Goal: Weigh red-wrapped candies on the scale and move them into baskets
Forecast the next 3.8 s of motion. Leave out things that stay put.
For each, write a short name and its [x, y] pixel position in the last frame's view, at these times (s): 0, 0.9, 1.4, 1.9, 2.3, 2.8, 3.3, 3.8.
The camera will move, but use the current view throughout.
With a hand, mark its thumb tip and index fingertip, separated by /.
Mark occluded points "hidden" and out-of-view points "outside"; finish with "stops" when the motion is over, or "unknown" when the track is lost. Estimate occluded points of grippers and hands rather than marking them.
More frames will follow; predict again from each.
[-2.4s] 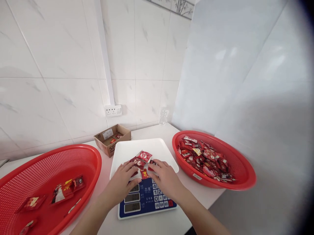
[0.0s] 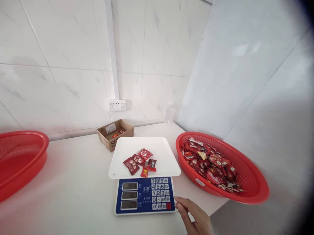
red plastic basket: [15, 163] [15, 163] [32, 172] [41, 177] stops
dark red candy packet: [133, 163] [133, 163] [133, 163] [133, 163] [139, 162] [118, 169] [89, 177] [42, 190]
small red and yellow candy: [145, 172] [145, 172] [145, 172] [145, 172] [145, 172] [151, 167] [156, 162] [158, 162]
red and black candy: [152, 164] [152, 164] [152, 164] [152, 164] [152, 164] [154, 162] [155, 160] [158, 160]
right hand: [179, 205]/[174, 199] [175, 206]/[170, 199] [178, 204]/[172, 197] [169, 194]/[163, 188] [144, 176]/[142, 167] [148, 169]/[150, 159] [158, 164]/[152, 162] [160, 163]/[154, 161]

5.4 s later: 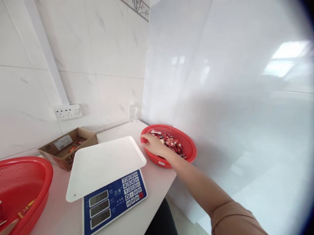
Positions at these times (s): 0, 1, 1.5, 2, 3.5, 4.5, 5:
large red and yellow candy packet: hidden [164, 144] [104, 165] [102, 164] [95, 166] stops
dark red candy with white label: hidden hidden [119, 150] [127, 147] hidden [111, 166] [111, 166]
small red patterned candy: hidden hidden hidden hidden hidden [118, 151] [110, 155]
right hand: [141, 146]/[138, 138] [166, 140]/[162, 135] [117, 160]/[114, 149] [121, 151]/[121, 146] unknown

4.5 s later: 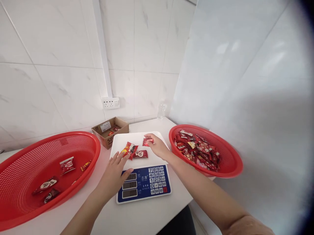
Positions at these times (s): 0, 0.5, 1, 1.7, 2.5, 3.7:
small red patterned candy: [148, 142] [141, 144] stops
maroon candy packet with gold print: hidden hidden hidden [176, 136] [151, 150] [151, 150]
small red candy: hidden hidden hidden [172, 144] [147, 161] [147, 161]
left hand: [130, 168]/[129, 155] [135, 175]/[136, 162] [142, 178]/[144, 164] [143, 182]/[145, 168] [112, 168]/[112, 161] [121, 170]/[122, 165]
right hand: [148, 142]/[143, 137] [183, 148]/[179, 143] [188, 155]/[185, 153] [172, 139]/[171, 134] [162, 159]/[159, 146] [175, 175]/[170, 172]

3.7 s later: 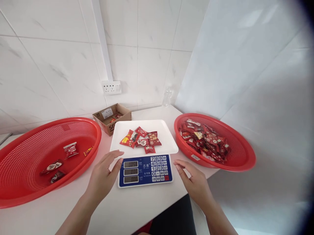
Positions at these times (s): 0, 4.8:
left hand: [121, 159]/[123, 153] [114, 126]/[112, 123]

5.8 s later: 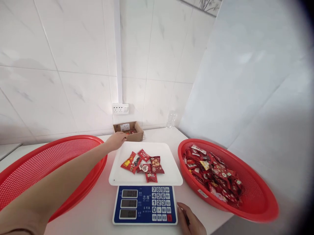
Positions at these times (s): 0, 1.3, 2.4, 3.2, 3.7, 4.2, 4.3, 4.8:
dark red candy with white label: [144, 168] [144, 168] [136, 167] [87, 167] stops
small red patterned candy: [144, 155] [144, 155] [144, 155] [139, 154] [123, 160] [123, 164] [125, 164] [62, 168]
maroon candy packet with gold print: [156, 164] [155, 164] [28, 191] stops
left hand: [129, 143]/[128, 140] [106, 190]/[109, 174] [100, 191]/[104, 178] [102, 192]/[106, 180] [104, 192]/[107, 179] stops
right hand: [180, 209]/[177, 205] [161, 167]/[155, 159] [135, 170]/[132, 158] [135, 155]/[134, 149] [130, 152]/[127, 145] [124, 171]/[122, 161] [124, 171]/[122, 162] [134, 174]/[132, 165]

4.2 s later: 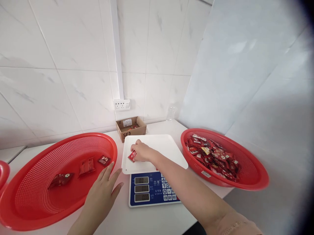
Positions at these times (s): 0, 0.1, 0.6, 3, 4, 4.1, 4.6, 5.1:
small red patterned candy: [132, 156] [134, 156] [76, 162] stops
red candy with round emblem: hidden hidden hidden hidden hidden [141, 153] [140, 154] [146, 160]
dark red candy with white label: hidden hidden hidden hidden [164, 144] [163, 144] [162, 148] [158, 155]
left hand: [119, 181]/[120, 170] [120, 181]/[121, 170] [120, 181]/[120, 171] [148, 171]/[150, 164] [155, 152]/[152, 146] [150, 150]/[147, 143] [141, 152]/[140, 143] [144, 159]/[147, 160]
right hand: [134, 162]/[131, 153] [134, 161]/[131, 153] [145, 163]/[142, 155] unknown

